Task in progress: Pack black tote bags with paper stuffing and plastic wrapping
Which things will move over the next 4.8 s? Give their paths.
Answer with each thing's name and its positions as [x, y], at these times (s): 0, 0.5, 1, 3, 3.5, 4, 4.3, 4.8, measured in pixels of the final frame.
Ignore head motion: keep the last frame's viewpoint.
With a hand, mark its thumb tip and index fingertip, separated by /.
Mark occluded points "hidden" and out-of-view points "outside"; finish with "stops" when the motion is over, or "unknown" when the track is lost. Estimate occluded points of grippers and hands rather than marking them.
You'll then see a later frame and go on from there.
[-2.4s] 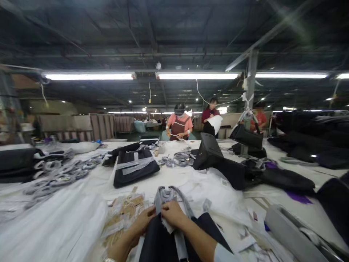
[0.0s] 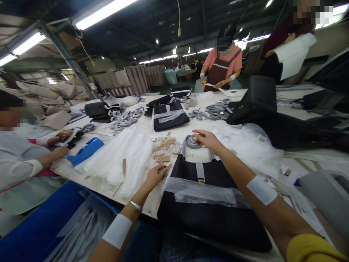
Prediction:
black tote bag with gray handles: [207, 200] [207, 201] [204, 198] [167, 112] stops
black tote bag with gray handles: [257, 98] [257, 98] [257, 98] [252, 99] [260, 104] [281, 117] [257, 202] [230, 181]
left hand: [169, 170]/[168, 168] [172, 177]/[170, 176] unknown
right hand: [195, 135]/[193, 133] [251, 194]/[250, 188] [251, 194]/[248, 195] [248, 100]/[257, 95] unknown

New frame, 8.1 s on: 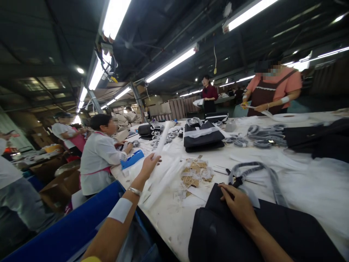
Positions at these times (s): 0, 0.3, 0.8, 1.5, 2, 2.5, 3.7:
black tote bag with gray handles: [254, 237] [245, 220] [254, 218] [252, 221] [255, 229] [268, 249] outside
translucent plastic wrapping strip: [161, 142] [161, 118] [220, 173] [191, 165] [233, 170] [257, 179] outside
left hand: [161, 156]/[160, 155] [158, 136]/[154, 128] [213, 177]/[224, 171] [181, 170]/[182, 164] [224, 200]/[230, 195] [249, 235]/[242, 232] [211, 219]/[210, 205]
right hand: [223, 188]/[219, 185] [224, 186]/[221, 180] [232, 185]/[228, 171] [280, 174]/[317, 170] [244, 180]/[242, 170] [265, 185]/[260, 175] [267, 247]/[279, 256]

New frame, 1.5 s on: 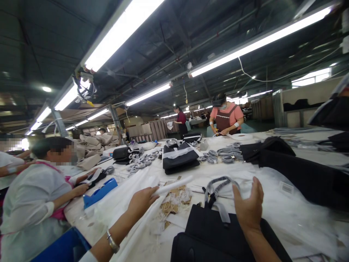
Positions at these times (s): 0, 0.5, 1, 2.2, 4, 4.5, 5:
black tote bag with gray handles: [224, 239] [227, 247] outside outside [238, 256] [213, 195] [235, 258]
translucent plastic wrapping strip: [166, 188] [203, 187] [222, 193] [319, 245] hidden [239, 162] [160, 174]
left hand: [158, 196]/[159, 189] [197, 220]/[201, 214] [222, 255]/[217, 255] [188, 250]/[187, 232] [193, 245]/[197, 232] [198, 214]/[209, 203] outside
right hand: [235, 185]/[255, 178] [213, 196]/[211, 186] [228, 198]/[225, 189] outside unknown

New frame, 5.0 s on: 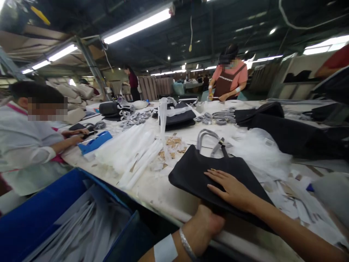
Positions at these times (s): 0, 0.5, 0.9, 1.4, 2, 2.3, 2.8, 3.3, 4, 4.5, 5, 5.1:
black tote bag with gray handles: [218, 182] [221, 188] [223, 189] [221, 184] [220, 186] [212, 186] [208, 188] [206, 187] [204, 187] [210, 188] [214, 188] [214, 188]
translucent plastic wrapping strip: [163, 124] [160, 165] [163, 171] [155, 165] [214, 168] [212, 178] [206, 179] [206, 179] [204, 179] [208, 175] [210, 180] [213, 181]
left hand: [215, 185]/[227, 187] [159, 173]/[160, 176] [159, 164]/[163, 163] [148, 160]/[152, 157] [205, 172]/[206, 168] [212, 183]/[215, 177] [213, 186]/[216, 179] [210, 182]/[215, 178] [210, 182]/[214, 177] [206, 177]/[208, 172] [199, 173]/[201, 166] [207, 173]/[211, 167]
right hand: [208, 187]/[203, 174] [207, 195]/[203, 178] [209, 195]/[197, 183] [208, 197]/[198, 183] [210, 196]/[198, 183] [210, 197]/[203, 190] [283, 196]/[280, 203] [281, 190]/[277, 187] [308, 190]/[301, 188] [276, 172]/[259, 166] [195, 191]/[199, 173] [193, 193]/[193, 174]

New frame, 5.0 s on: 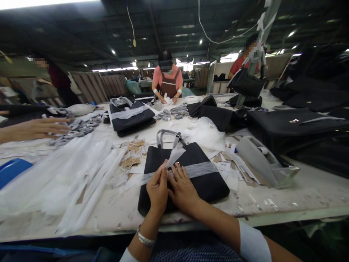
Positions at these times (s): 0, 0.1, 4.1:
black tote bag with gray handles: [183, 176] [183, 177] [171, 161]
translucent plastic wrapping strip: [177, 172] [180, 171] [198, 166]
left hand: [165, 169]/[166, 162] [172, 167]/[174, 160] unknown

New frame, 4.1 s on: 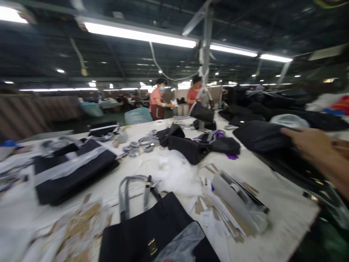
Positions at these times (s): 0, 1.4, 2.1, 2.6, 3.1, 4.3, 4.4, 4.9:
black tote bag with gray handles: [153, 237] [153, 237] [153, 237] [153, 237] hidden outside outside outside
translucent plastic wrapping strip: [180, 244] [180, 244] hidden hidden hidden outside stops

